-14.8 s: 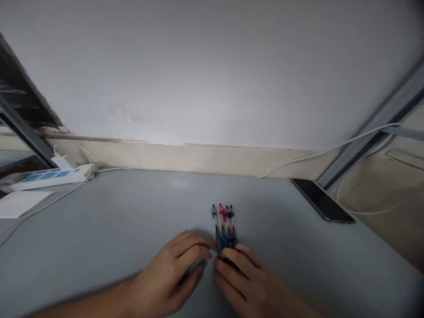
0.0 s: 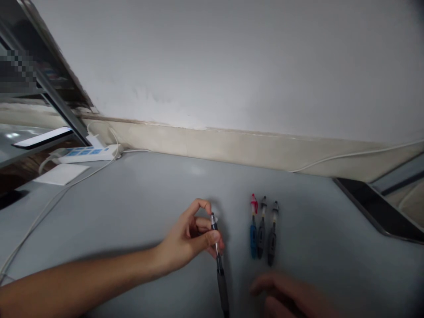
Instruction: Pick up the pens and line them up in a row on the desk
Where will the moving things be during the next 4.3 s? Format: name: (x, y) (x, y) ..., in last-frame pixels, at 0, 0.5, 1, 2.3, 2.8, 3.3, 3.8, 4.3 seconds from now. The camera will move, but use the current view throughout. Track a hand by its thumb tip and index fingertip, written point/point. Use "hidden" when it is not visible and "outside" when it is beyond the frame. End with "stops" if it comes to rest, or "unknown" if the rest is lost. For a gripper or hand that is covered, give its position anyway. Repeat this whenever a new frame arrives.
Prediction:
gray grip pen: (220, 265) (221, 266) (223, 261) (228, 238) (232, 247) stops
blue pen with pink top: (253, 227) (253, 227) (253, 227) (253, 227) (260, 238) (285, 215) (276, 207) (272, 200)
left hand: (224, 232)/(210, 218) (225, 230)/(209, 218) (224, 224)/(207, 208) (236, 209)/(224, 190) (230, 206)/(230, 195) (224, 209)/(229, 201) (225, 203)/(226, 191) (225, 209)/(226, 189)

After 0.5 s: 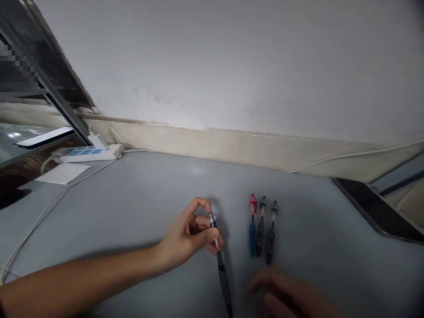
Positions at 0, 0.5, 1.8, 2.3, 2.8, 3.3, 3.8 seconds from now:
gray grip pen: (221, 263) (222, 258) (227, 236) (231, 245) stops
blue pen with pink top: (252, 226) (252, 226) (252, 226) (259, 236) (284, 215) (275, 206) (271, 199)
left hand: (224, 229)/(208, 217) (224, 222)/(207, 207) (235, 208)/(224, 190) (230, 206)/(229, 194) (223, 208)/(229, 200) (225, 202)/(225, 191) (224, 208)/(225, 189)

